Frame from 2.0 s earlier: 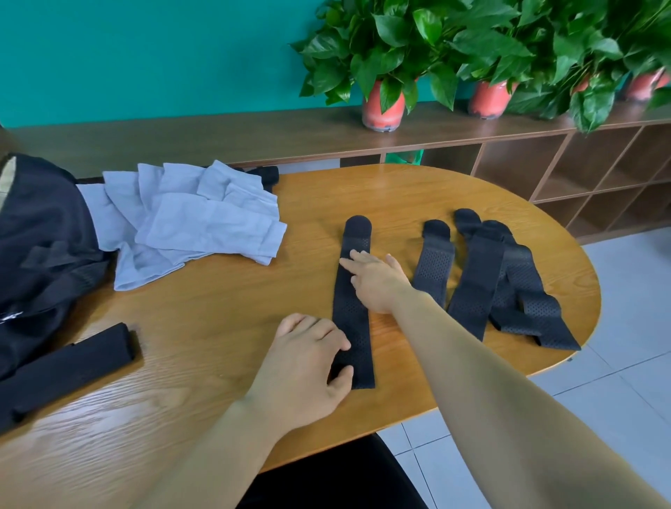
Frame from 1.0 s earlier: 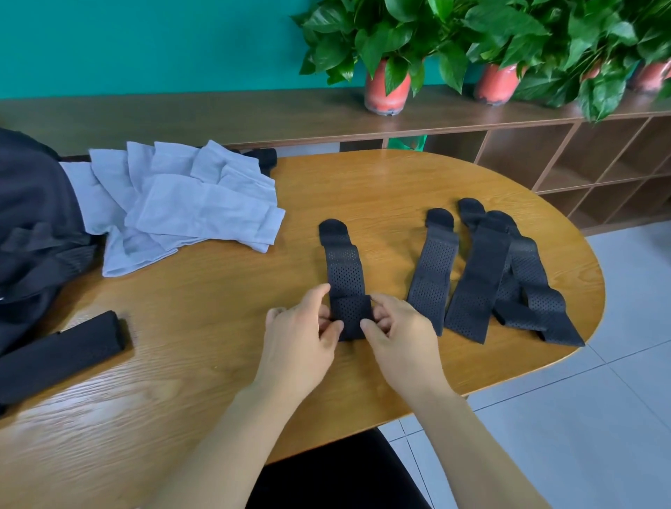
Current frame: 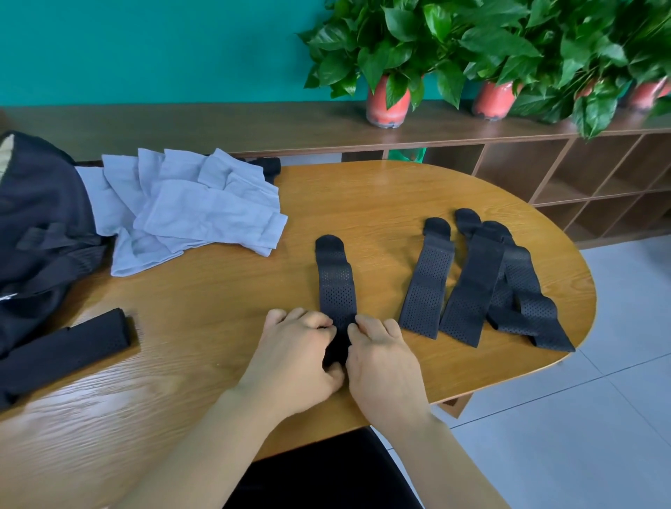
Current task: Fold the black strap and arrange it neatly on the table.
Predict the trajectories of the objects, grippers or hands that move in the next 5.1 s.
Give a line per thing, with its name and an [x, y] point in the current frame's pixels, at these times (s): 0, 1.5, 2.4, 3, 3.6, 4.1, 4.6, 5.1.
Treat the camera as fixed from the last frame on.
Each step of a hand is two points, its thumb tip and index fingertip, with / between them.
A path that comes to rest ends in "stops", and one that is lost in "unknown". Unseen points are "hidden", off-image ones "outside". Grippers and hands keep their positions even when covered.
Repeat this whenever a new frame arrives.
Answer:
black perforated strap: [337, 299] [325, 303] [327, 321] [327, 314] [324, 305] [323, 312] [319, 340] [317, 318]
left hand: [345, 359]/[342, 325] [317, 318]/[306, 342] [334, 356]/[334, 328] [318, 322]/[309, 344] [317, 308]/[306, 311] [326, 344]/[324, 306] [324, 364]/[321, 332] [304, 311]/[289, 340]
right hand: [358, 356]/[352, 348] [347, 313]/[350, 312] [354, 362]/[341, 333] [348, 318]/[351, 329] [341, 306]/[347, 303] [342, 353]/[335, 313] [344, 364]/[339, 341] [338, 305]/[337, 312]

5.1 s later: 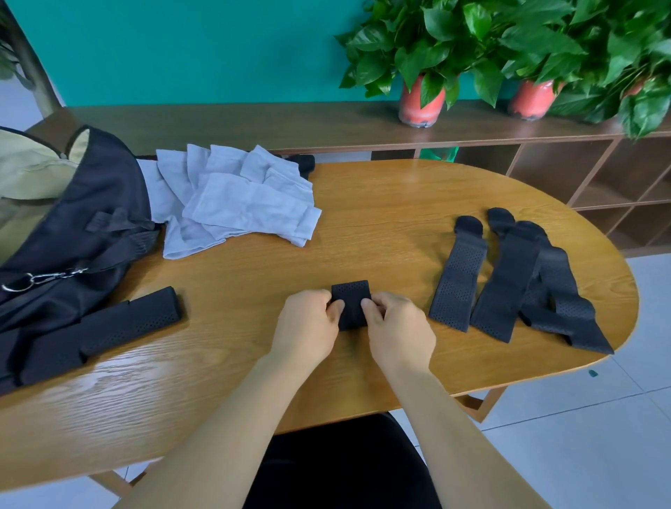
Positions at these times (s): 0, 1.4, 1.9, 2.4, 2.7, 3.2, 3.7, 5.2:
black perforated strap: [351, 303] [137, 336] [46, 339] [47, 339] [55, 333] stops
black perforated strap: [460, 273] [460, 273] [460, 273] [460, 273] [460, 273] [460, 273] [461, 270] [381, 295]
left hand: [338, 298]/[324, 323] [117, 366]/[125, 339] [22, 371]/[34, 345] [16, 367]/[32, 341] [33, 354]/[47, 322] [249, 311]/[256, 284] [436, 294]/[446, 282] [374, 337]/[386, 332]
right hand: [370, 294]/[369, 301] [132, 353]/[143, 323] [52, 360]/[65, 339] [64, 374]/[63, 340] [57, 341]/[47, 296] [276, 309]/[275, 282] [475, 310]/[466, 285] [396, 262]/[367, 242]

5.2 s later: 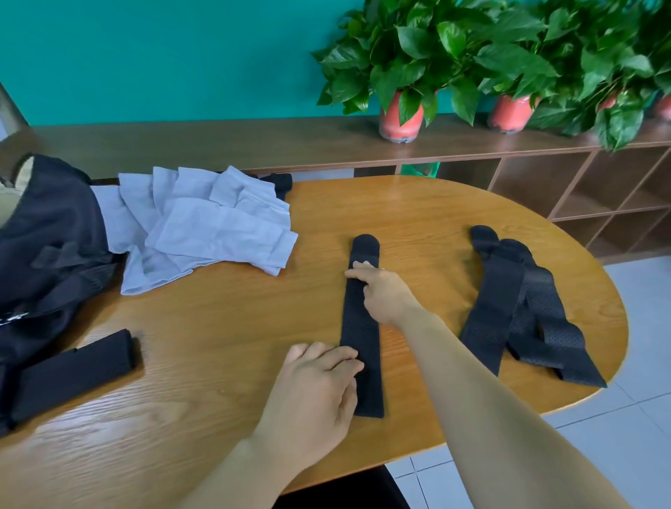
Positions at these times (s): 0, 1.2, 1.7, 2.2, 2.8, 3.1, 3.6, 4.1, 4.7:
black perforated strap: [362, 325] [358, 309] [358, 308] [340, 349] [339, 331] [341, 324] [340, 324] [331, 345] [321, 337]
left hand: [351, 381]/[365, 373] [352, 349]/[344, 297] [342, 354]/[348, 333] [342, 422]/[339, 386] [329, 350]/[316, 372] [330, 343]/[321, 361] [344, 372]/[350, 327] [329, 386]/[339, 366] [318, 338]/[314, 348]
right hand: [377, 289]/[346, 268] [370, 341]/[379, 307] [366, 357]/[372, 335] [358, 424]/[354, 381] [364, 347]/[363, 349] [366, 342]/[367, 343] [358, 380]/[353, 342] [362, 385]/[349, 356] [349, 337]/[350, 338]

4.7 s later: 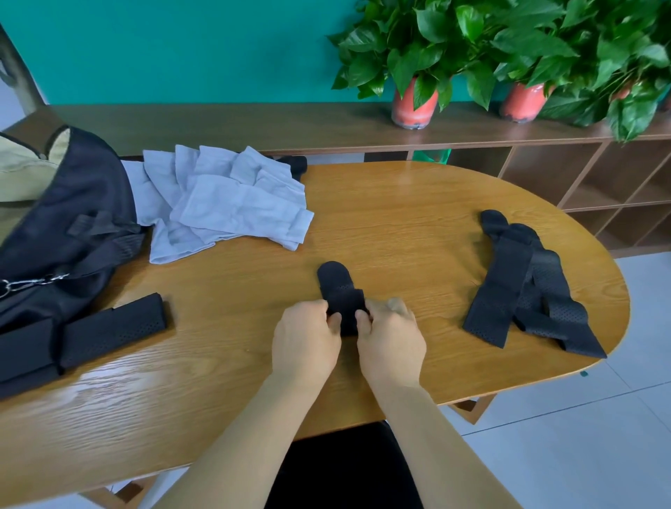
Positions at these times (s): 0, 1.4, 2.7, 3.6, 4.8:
black perforated strap: [342, 301] [335, 321] [286, 336] [75, 332] [84, 325]
left hand: [336, 306]/[332, 316] [321, 324]/[306, 346] [275, 365]/[278, 341] [47, 365]/[55, 330] [285, 339]/[294, 308]
right hand: [365, 306]/[365, 308] [353, 322]/[356, 333] [303, 372]/[295, 334] [104, 351]/[99, 316] [317, 322]/[313, 288]

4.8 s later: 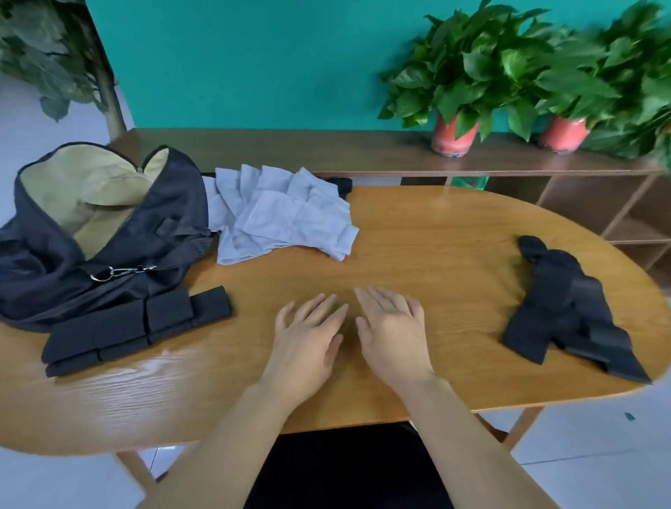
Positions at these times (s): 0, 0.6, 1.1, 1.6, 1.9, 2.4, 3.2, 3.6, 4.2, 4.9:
black perforated strap: [542, 306] [558, 304] [472, 299] [394, 314] [384, 314] [385, 306] [387, 305] [391, 299] [388, 300] [383, 331]
black perforated strap: [568, 321] [578, 309] [503, 286] [446, 286] [438, 287] stops
black perforated strap: [596, 313] [608, 304] [543, 304] [481, 303] [474, 301] stops
left hand: [335, 338]/[344, 310] [518, 322]/[543, 306] [462, 345]/[467, 337] [382, 364]/[391, 352] [374, 366]/[382, 352] [381, 366]/[390, 350] [378, 379]/[396, 315] [385, 332]/[382, 282] [368, 350]/[377, 332] [368, 402]/[378, 377]
right hand: [364, 325]/[362, 294] [573, 336]/[572, 303] [498, 332]/[501, 302] [440, 330]/[445, 300] [396, 331]/[384, 318] [399, 298]/[380, 272] [407, 392]/[383, 335] [398, 337]/[399, 299] [402, 345]/[399, 336] [383, 390]/[386, 386]

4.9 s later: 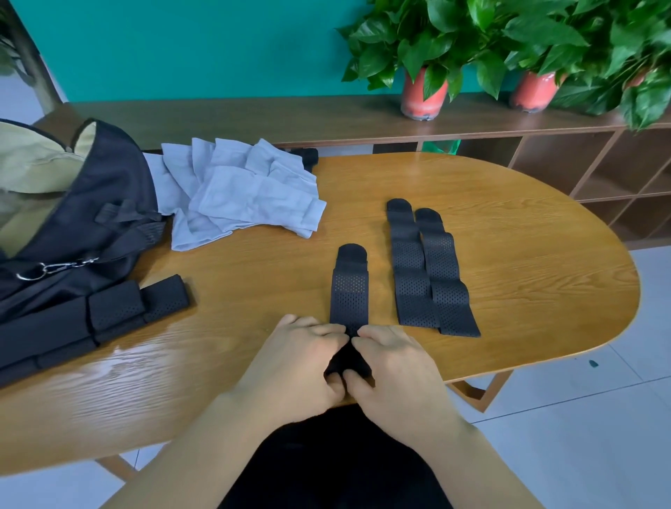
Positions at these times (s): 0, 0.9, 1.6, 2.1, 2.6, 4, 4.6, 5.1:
black perforated strap: [349, 310] [340, 295] [342, 293] [342, 297] [338, 321] [332, 306] [328, 340] [326, 321]
left hand: [337, 383]/[347, 356] [334, 322]/[323, 337] [332, 306]/[325, 308] [347, 339]/[347, 305] [331, 376]/[348, 337] [331, 334]/[332, 309] [324, 369]/[328, 332] [311, 323]/[311, 326]
right hand: [351, 371]/[356, 365] [359, 313]/[371, 324] [355, 305]/[367, 314] [361, 334]/[363, 336] [343, 366]/[350, 357] [356, 323]/[349, 314] [344, 376]/[341, 345] [336, 315]/[355, 330]

